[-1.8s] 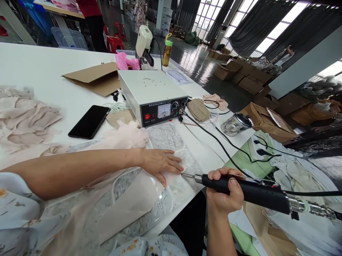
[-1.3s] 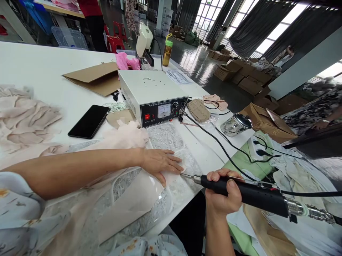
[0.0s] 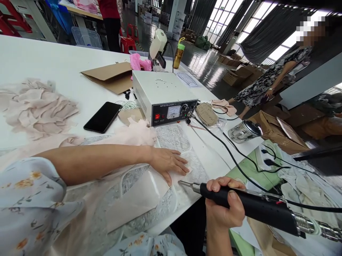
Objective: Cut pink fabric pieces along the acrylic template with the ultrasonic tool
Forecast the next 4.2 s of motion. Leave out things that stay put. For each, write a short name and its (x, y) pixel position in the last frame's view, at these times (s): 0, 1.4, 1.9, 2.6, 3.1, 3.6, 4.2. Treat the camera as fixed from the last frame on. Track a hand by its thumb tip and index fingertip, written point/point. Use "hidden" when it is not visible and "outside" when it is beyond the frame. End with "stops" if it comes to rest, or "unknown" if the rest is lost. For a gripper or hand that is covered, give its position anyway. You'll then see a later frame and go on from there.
black ultrasonic cutting tool: (252, 206) (269, 229) outside outside (272, 244) (243, 210) (237, 199)
pale pink fabric piece: (138, 198) (138, 198) (125, 216) (106, 219) (110, 217) (126, 196) (126, 196)
thin metal tweezers: hidden hidden outside outside (262, 220) (240, 196) (234, 185)
left hand: (173, 186)/(186, 181) (170, 186)/(187, 180) (168, 201)/(175, 187) (158, 201)/(167, 192) (153, 200)/(167, 186) (150, 198)/(166, 181) (152, 197)/(167, 181)
right hand: (230, 192)/(231, 188) (245, 210)/(243, 203) outside/(277, 249) outside/(281, 253) (247, 223)/(244, 214) (225, 195)/(224, 190) (221, 186)/(220, 182)

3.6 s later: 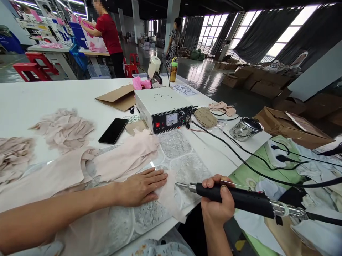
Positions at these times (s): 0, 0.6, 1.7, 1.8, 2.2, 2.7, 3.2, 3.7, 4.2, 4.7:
black ultrasonic cutting tool: (240, 199) (234, 189) (228, 185) (228, 186) (232, 188) (229, 185) (228, 183) (226, 182) (225, 180) (235, 189)
thin metal tweezers: (236, 186) (229, 176) (223, 173) (223, 174) (227, 175) (226, 172) (224, 171) hidden hidden hidden
left hand: (157, 198)/(169, 181) (158, 195)/(170, 181) (157, 180)/(173, 178) stops
right hand: (222, 186)/(221, 182) (218, 179)/(217, 176) (212, 176)/(211, 171) (212, 176)/(212, 172) (217, 177)/(217, 172) (215, 176)/(217, 171) (213, 174)/(215, 170) (212, 172)/(214, 171) (209, 169)/(211, 169) (219, 177)/(220, 175)

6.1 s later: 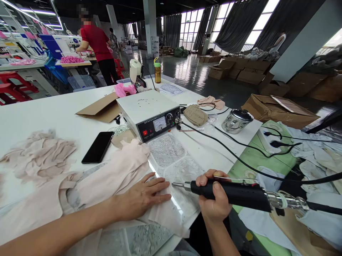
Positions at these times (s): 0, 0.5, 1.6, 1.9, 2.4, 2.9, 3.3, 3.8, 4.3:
black ultrasonic cutting tool: (236, 194) (229, 189) (231, 198) (234, 201) (238, 204) (232, 203) (237, 206) (246, 210) (246, 213)
pale pink fabric piece: (131, 221) (131, 221) (131, 221) (131, 221) (131, 221) (131, 221) (125, 225) (116, 238) (112, 246)
left hand: (155, 199)/(171, 197) (156, 200)/(170, 198) (156, 202)/(170, 199) (155, 202)/(171, 200) (156, 203)/(170, 199) (154, 202)/(171, 200) (153, 199)/(170, 199) (156, 205)/(173, 200) (164, 214)/(175, 204)
right hand: (215, 182)/(215, 178) (207, 178)/(208, 174) (208, 187)/(209, 185) (212, 189)/(213, 185) (217, 192)/(217, 187) (212, 193)/(211, 188) (216, 195)/(216, 190) (223, 200)/(220, 194) (224, 204)/(221, 199)

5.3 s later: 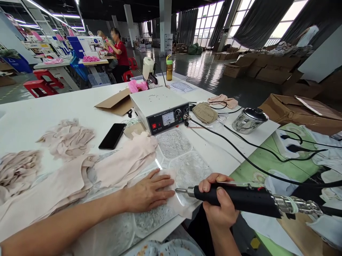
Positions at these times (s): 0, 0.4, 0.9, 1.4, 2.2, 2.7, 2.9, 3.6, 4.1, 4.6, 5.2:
black ultrasonic cutting tool: (242, 199) (238, 196) (255, 215) (255, 218) (254, 222) (257, 219) (257, 221) (250, 212) (247, 212) (261, 224) (251, 215)
pale pink fabric piece: (122, 215) (122, 215) (122, 202) (127, 193) stops
left hand: (166, 202)/(175, 195) (165, 199)/(174, 193) (164, 203)/(174, 196) (164, 204)/(174, 194) (167, 210)/(176, 198) (164, 203)/(176, 198) (164, 205)/(177, 198) (167, 212)/(177, 199) (167, 213)/(177, 199) (169, 217)/(180, 200) (169, 219)/(180, 201)
right hand: (219, 187)/(218, 182) (215, 184)/(216, 182) (234, 201)/(230, 194) (233, 204)/(228, 197) (232, 207)/(229, 200) (234, 205)/(229, 198) (232, 206)/(228, 198) (228, 198)/(225, 193) (228, 198)/(226, 193) (239, 205)/(235, 203) (226, 200)/(225, 194)

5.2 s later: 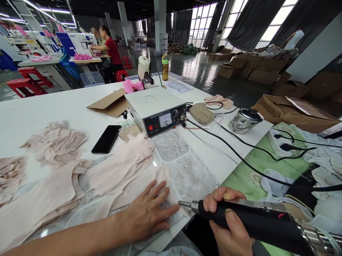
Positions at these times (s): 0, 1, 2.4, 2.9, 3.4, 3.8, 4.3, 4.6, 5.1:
black ultrasonic cutting tool: (255, 223) (246, 213) (229, 179) (225, 177) (224, 177) (233, 182) (230, 185) (243, 203) (242, 203)
pale pink fabric piece: (123, 202) (123, 202) (130, 194) (128, 189) stops
left hand: (169, 226)/(179, 207) (163, 223)/(179, 207) (165, 216)/(175, 196) (164, 217)/(172, 198) (167, 217)/(173, 199) (165, 220)/(173, 199) (165, 220)/(173, 199) stops
right hand: (229, 207)/(227, 201) (216, 197)/(216, 193) (201, 170)/(203, 167) (201, 168)/(203, 166) (200, 167)/(201, 165) (212, 176)/(210, 172) (211, 179)/(210, 176) (223, 194)/(219, 190) (220, 195)/(217, 192)

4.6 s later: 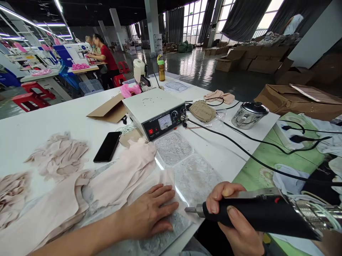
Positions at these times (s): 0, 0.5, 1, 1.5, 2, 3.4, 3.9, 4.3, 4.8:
black ultrasonic cutting tool: (256, 214) (254, 214) (240, 198) (231, 190) (245, 201) hidden outside stops
pale pink fabric piece: (131, 199) (131, 199) (131, 199) (131, 199) (131, 199) (115, 237) (113, 251) outside outside
thin metal tweezers: hidden hidden hidden hidden hidden hidden (188, 234) (184, 213) (123, 215)
left hand: (172, 231)/(179, 206) (173, 233)/(181, 208) (175, 235)/(181, 209) (174, 235)/(181, 209) (173, 237)/(181, 209) (153, 201)/(154, 196) (145, 206)/(145, 214) (87, 230)/(89, 239) outside
right hand: (233, 203)/(228, 198) (229, 204)/(226, 199) (218, 190)/(216, 185) (212, 186)/(212, 181) (220, 190)/(218, 185) unknown

